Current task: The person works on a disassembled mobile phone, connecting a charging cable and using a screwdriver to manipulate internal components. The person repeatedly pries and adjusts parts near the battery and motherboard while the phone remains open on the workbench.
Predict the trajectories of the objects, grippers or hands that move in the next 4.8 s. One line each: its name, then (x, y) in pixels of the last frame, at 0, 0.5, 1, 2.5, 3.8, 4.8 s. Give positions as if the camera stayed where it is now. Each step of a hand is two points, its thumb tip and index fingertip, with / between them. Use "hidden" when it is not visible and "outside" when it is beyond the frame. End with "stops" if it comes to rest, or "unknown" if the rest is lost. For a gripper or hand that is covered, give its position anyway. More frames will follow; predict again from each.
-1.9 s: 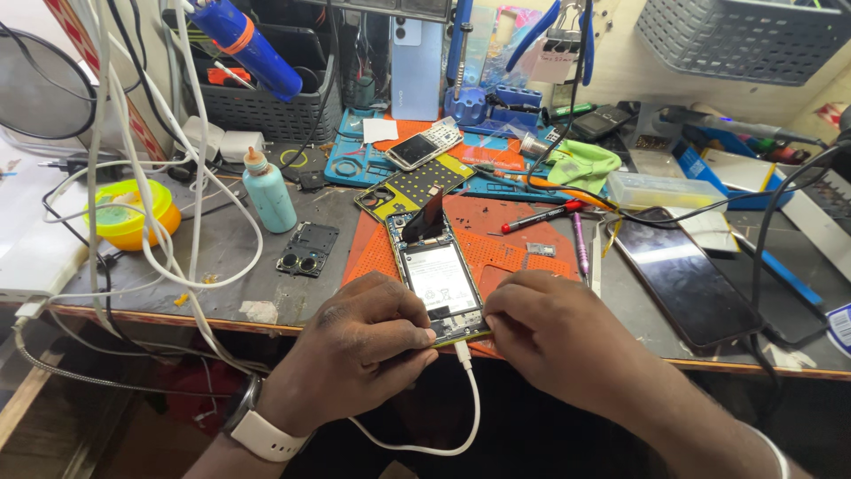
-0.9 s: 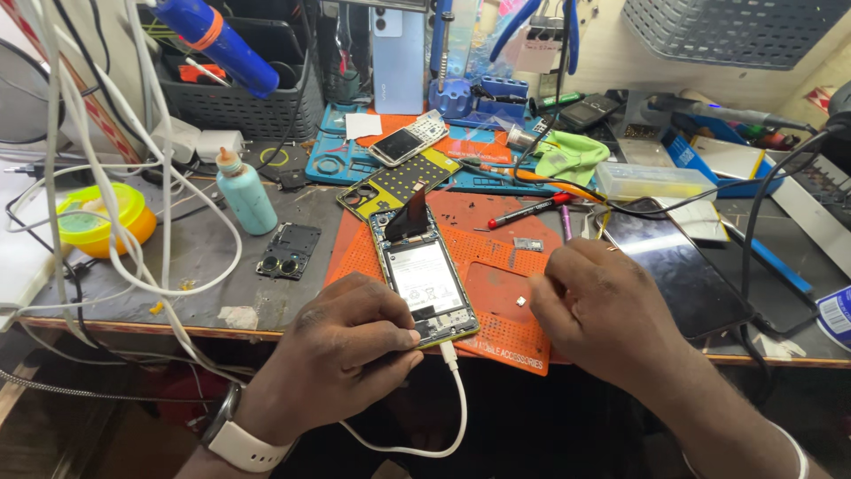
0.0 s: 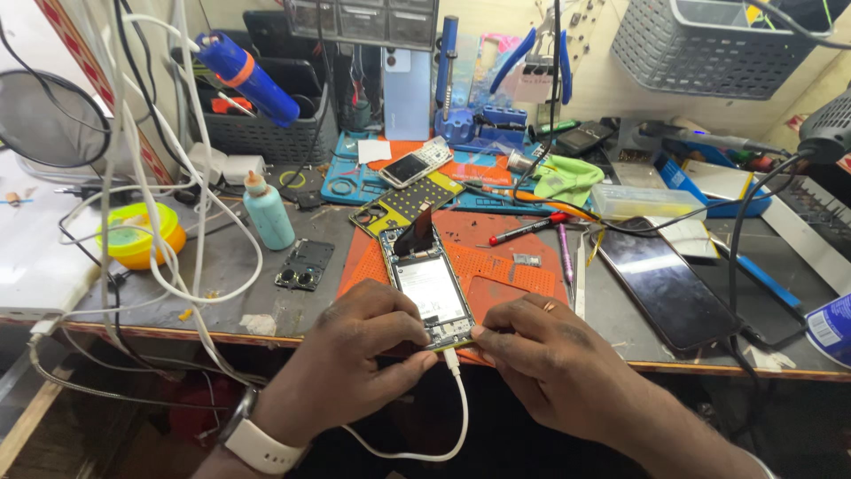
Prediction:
left hand: (430, 363)/(420, 344) (446, 363)/(437, 356) (441, 363)/(430, 358) (419, 372)/(422, 357) (420, 373)/(434, 340) (419, 365)/(433, 335)
right hand: (492, 364)/(475, 341) (490, 365)/(484, 352) (495, 361)/(477, 302) (475, 367)/(461, 344) (526, 293)/(542, 251) (553, 248)/(562, 248)

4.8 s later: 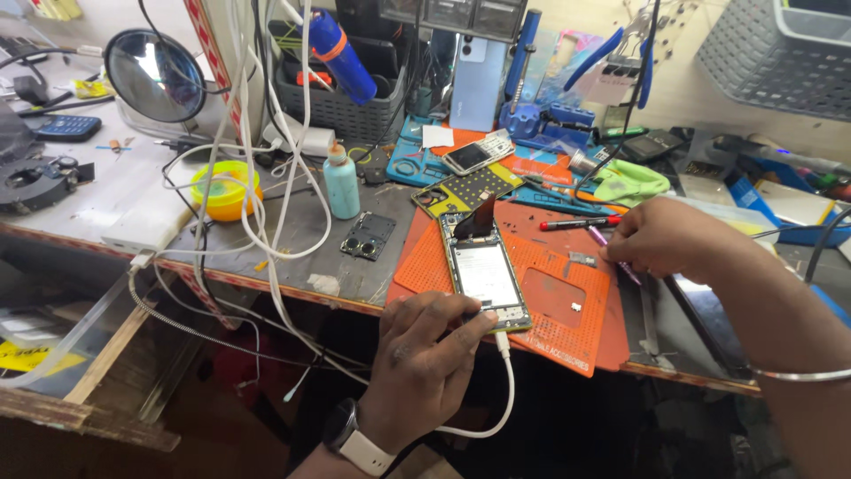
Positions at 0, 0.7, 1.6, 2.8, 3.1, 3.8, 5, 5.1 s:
purple precision screwdriver: (613, 254) (551, 179) (552, 179) (538, 188) (551, 187) (536, 204) stops
left hand: (472, 345)/(490, 318) (472, 355)/(490, 326) (473, 348)/(490, 325) (471, 347)/(485, 321) (479, 323)/(475, 310) (491, 256)/(476, 239) stops
right hand: (603, 255)/(612, 256) (539, 180)/(546, 146) (550, 174)/(568, 140) (537, 181)/(546, 152) (549, 184)/(555, 154) (542, 202)/(550, 171) stops

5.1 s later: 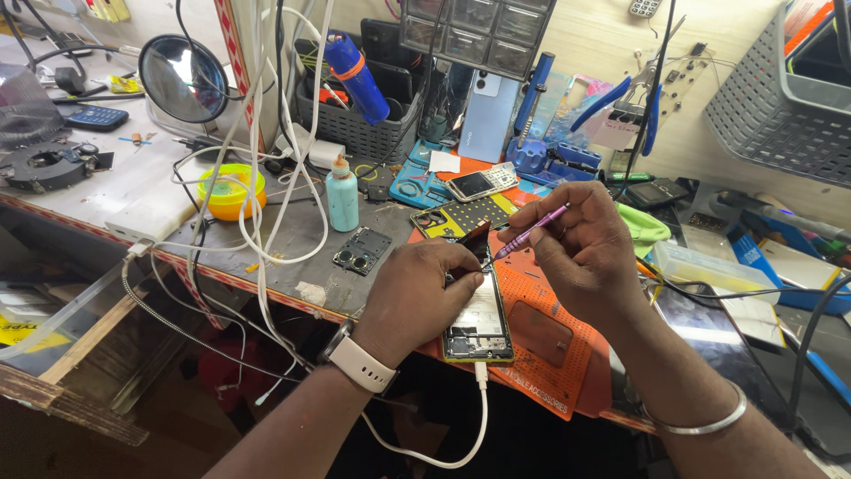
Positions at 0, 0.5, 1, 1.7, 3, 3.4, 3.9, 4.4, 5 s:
purple precision screwdriver: (528, 232) (530, 234) (527, 237) (527, 237) (533, 277) (528, 286) (516, 290) (504, 310) (509, 309)
left hand: (480, 279)/(475, 270) (481, 281)/(476, 271) (482, 288)/(476, 268) (478, 285)/(472, 274) (429, 440)/(476, 382) (443, 405)/(470, 380) (450, 404)/(478, 373) (448, 416)/(471, 384) (453, 414)/(464, 389)
right hand: (543, 233)/(546, 204) (543, 233)/(547, 205) (540, 236)/(546, 209) (536, 241)/(542, 212) (536, 276)/(531, 237) (529, 284)/(525, 256) (516, 288)/(515, 265) (500, 307)/(501, 280) (504, 314)/(513, 280)

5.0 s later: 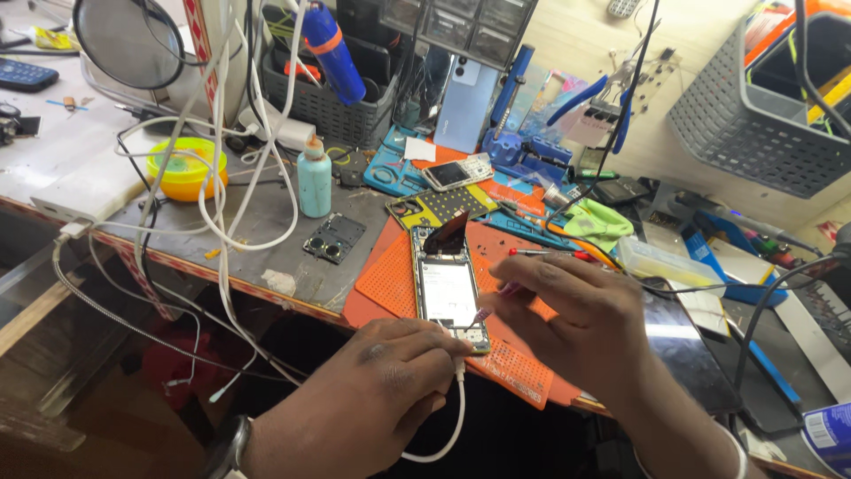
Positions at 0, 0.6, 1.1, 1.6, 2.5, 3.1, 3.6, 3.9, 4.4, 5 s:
purple precision screwdriver: (497, 298) (502, 297) (495, 303) (520, 289) (495, 340) (524, 281) (502, 289) (500, 289) (474, 292) (482, 275)
left hand: (438, 404)/(451, 378) (432, 402)/(427, 392) (433, 402)/(427, 390) (425, 382)/(419, 373) (439, 364)/(435, 352) (436, 356)/(433, 348) stops
right hand: (492, 303)/(503, 270) (499, 295)/(508, 260) (494, 296)/(503, 271) (512, 308)/(529, 242) (498, 340)/(493, 327) (517, 295)/(536, 238) (501, 300)/(516, 251) (499, 297)/(512, 250) (475, 285)/(477, 255) (483, 271)/(479, 231)

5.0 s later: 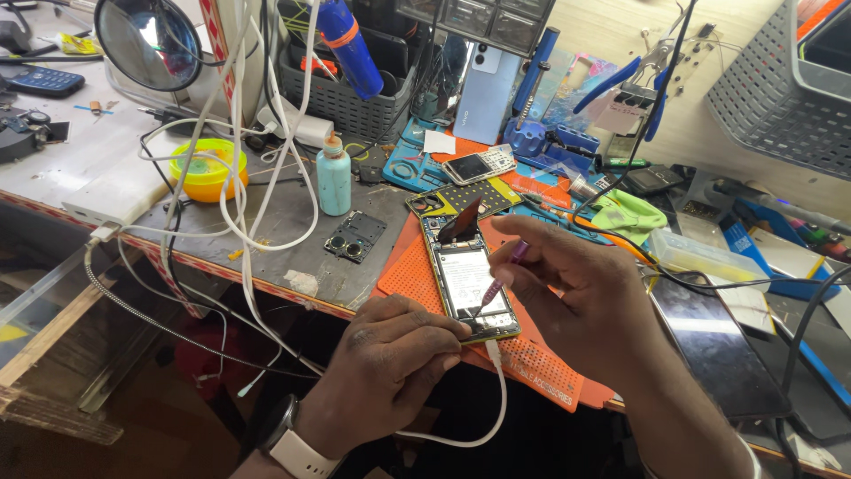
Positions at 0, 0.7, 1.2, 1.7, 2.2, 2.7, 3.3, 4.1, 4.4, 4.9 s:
purple precision screwdriver: (501, 277) (512, 275) (509, 277) (501, 282) (484, 298) (498, 289) (504, 291) (516, 279) stops
right hand: (503, 273)/(498, 230) (511, 273)/(511, 226) (506, 280)/(506, 229) (497, 279)/(501, 227) (485, 290)/(480, 260) (494, 299)/(490, 255) (497, 294)/(506, 259) (524, 268)/(524, 230) (516, 267)/(516, 233) (517, 270)/(519, 235)

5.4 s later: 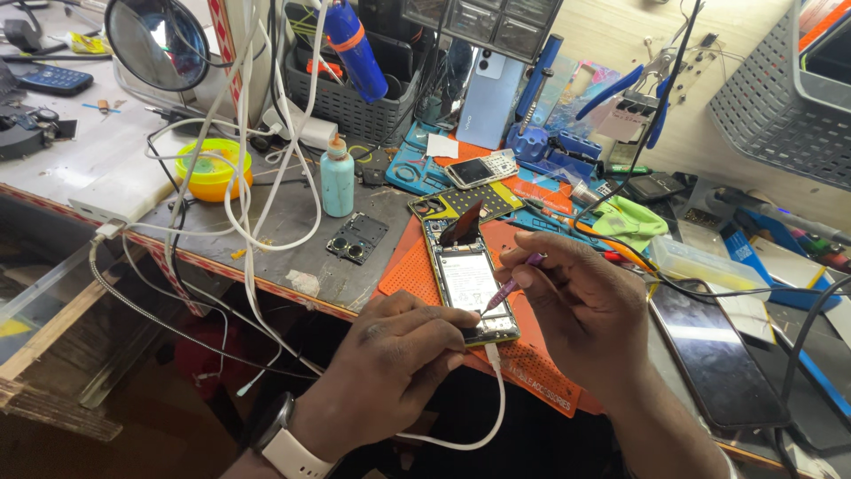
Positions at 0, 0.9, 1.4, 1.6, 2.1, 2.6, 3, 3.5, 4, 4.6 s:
purple precision screwdriver: (512, 283) (514, 284) (513, 284) (512, 285) (501, 292) (492, 293) (491, 298) (484, 307) (483, 308) (477, 313)
left hand: (459, 360)/(453, 353) (449, 349)/(446, 342) stops
right hand: (518, 272)/(519, 242) (523, 272)/(526, 238) (521, 273)/(523, 243) (521, 273)/(521, 245) (514, 281)/(504, 258) (493, 284)/(495, 256) (483, 294)/(493, 268) (493, 306)/(499, 298) (480, 309)/(508, 289) (479, 317)/(498, 305)

